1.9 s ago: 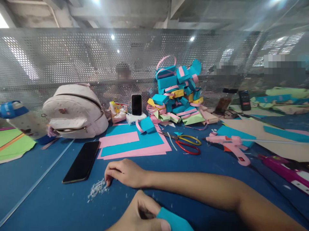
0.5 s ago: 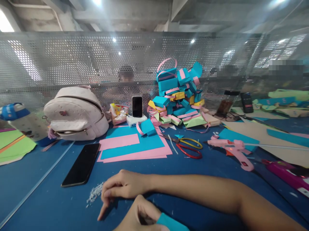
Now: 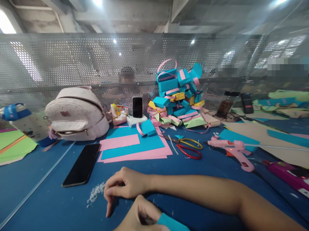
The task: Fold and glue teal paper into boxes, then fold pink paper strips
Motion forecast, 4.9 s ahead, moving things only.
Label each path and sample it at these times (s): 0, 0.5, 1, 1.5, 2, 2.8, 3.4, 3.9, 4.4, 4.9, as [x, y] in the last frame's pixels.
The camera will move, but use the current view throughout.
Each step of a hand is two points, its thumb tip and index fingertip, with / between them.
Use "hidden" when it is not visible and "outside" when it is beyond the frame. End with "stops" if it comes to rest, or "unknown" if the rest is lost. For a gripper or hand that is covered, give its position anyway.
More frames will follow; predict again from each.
teal paper box with flap: [172, 224] [174, 225] outside [155, 187] [162, 184] [165, 159] [163, 175] [161, 166] [160, 156] [164, 164]
left hand: outside outside [174, 218]/[183, 229] [146, 166]/[150, 165] [155, 165]/[155, 151] [154, 168]/[155, 172] [153, 178]/[158, 179] [149, 170]/[152, 173] [149, 160]/[144, 145] [149, 167]/[144, 145]
right hand: [107, 193]/[109, 201] [111, 171]/[112, 181] [108, 172]/[109, 174] [168, 158]/[160, 158] [169, 183]/[170, 175] [181, 163]/[182, 149] [170, 174]/[167, 175] [174, 167]/[170, 170] [171, 158]/[174, 156] [173, 163]/[176, 152]

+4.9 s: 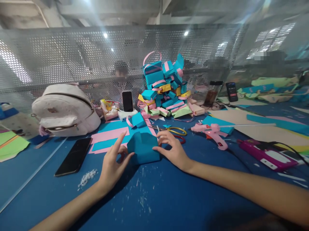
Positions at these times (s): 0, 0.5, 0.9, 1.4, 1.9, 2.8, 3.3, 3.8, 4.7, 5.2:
teal paper box with flap: [144, 148] [143, 149] [143, 149] [143, 150] [143, 150] [139, 149] [140, 150] [139, 149] [137, 149] [137, 153]
left hand: [131, 152]/[126, 133] [138, 158]/[140, 150] [139, 159]/[140, 152] [138, 159]/[139, 154] [137, 158]/[138, 156] [139, 157]/[140, 158] [136, 157]/[138, 161] [130, 156]/[130, 162] [122, 150]/[128, 149] [122, 149]/[126, 141]
right hand: [153, 147]/[156, 138] [150, 154]/[149, 151] [151, 155]/[148, 151] [151, 155]/[151, 152] [151, 156]/[150, 152] [141, 158]/[142, 157] [146, 154]/[150, 155] [149, 152]/[153, 152] [147, 142]/[145, 141] [149, 141]/[149, 145]

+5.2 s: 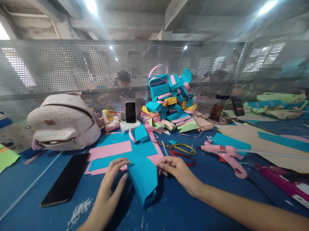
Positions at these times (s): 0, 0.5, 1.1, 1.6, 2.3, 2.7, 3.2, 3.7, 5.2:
teal paper box with flap: [144, 180] [145, 178] [151, 210] [156, 207] [155, 218] [155, 220] [156, 216] [155, 219] [140, 192]
left hand: [126, 174]/[131, 164] [139, 190]/[127, 160] [142, 224]/[142, 171] [134, 188]/[143, 192] [145, 196]/[143, 203] [141, 198]/[149, 205] [142, 200]/[141, 205] [136, 197]/[132, 209] [133, 230]/[149, 183]
right hand: [157, 165]/[157, 170] [157, 175]/[163, 176] [160, 187]/[154, 174] [158, 180]/[162, 184] [155, 204]/[157, 197] [161, 207]/[153, 206] [178, 202]/[167, 203] [174, 202]/[179, 206] [160, 182]/[149, 166]

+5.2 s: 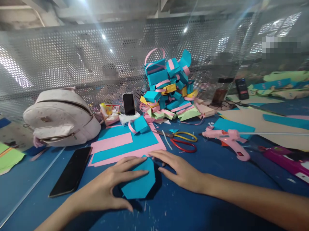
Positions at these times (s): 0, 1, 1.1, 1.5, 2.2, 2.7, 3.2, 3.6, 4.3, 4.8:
teal paper box with flap: [140, 180] [151, 202] [150, 204] [154, 202] [152, 196] [152, 196] [151, 193] [151, 193] [151, 198] [158, 192]
left hand: [135, 214]/[148, 171] [142, 180]/[144, 183] [142, 181]/[140, 189] [144, 181]/[142, 187] [142, 180]/[141, 186] [137, 184]/[147, 184] [132, 187]/[136, 189] [129, 191]/[134, 190] [131, 174]/[141, 169] [143, 206]/[159, 196]
right hand: [160, 169]/[148, 155] [159, 175]/[171, 180] [159, 179]/[169, 182] [152, 186]/[155, 181] [152, 183]/[153, 179] [158, 180]/[150, 183] [170, 180]/[157, 181] [173, 178]/[170, 184] [158, 164]/[151, 162] [165, 168]/[149, 171]

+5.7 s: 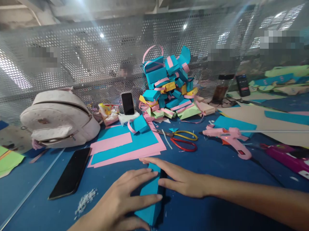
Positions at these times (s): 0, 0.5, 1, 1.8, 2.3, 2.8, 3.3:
teal paper box with flap: [151, 194] [151, 187] [151, 192] [151, 150] [152, 142] stops
wide pink paper strip: [111, 142] [111, 142] [111, 142] [111, 142] [112, 142] [114, 127] [145, 183]
left hand: outside/[163, 197] [150, 213]/[165, 197] outside/[163, 196] [120, 154]/[124, 144] [110, 139]/[110, 135] [109, 120]/[110, 116] [146, 194]/[149, 179]
right hand: [157, 185]/[144, 160] [158, 188]/[143, 158] [158, 192]/[146, 169] [159, 150]/[159, 141] [163, 147]/[159, 133] [164, 156]/[156, 146] [159, 176]/[161, 170]

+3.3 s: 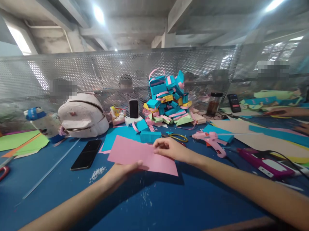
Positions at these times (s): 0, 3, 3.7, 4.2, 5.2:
wide pink paper strip: [142, 156] [150, 175] [125, 176] [141, 189] [151, 166]
left hand: [143, 157]/[145, 155] [130, 189]/[135, 177] [153, 156]/[156, 158] [147, 156]/[151, 155] [146, 171]/[146, 177]
right hand: [152, 151]/[155, 151] [164, 171]/[154, 170] [153, 172]/[141, 175] [157, 181]/[153, 172] [158, 167]/[162, 170]

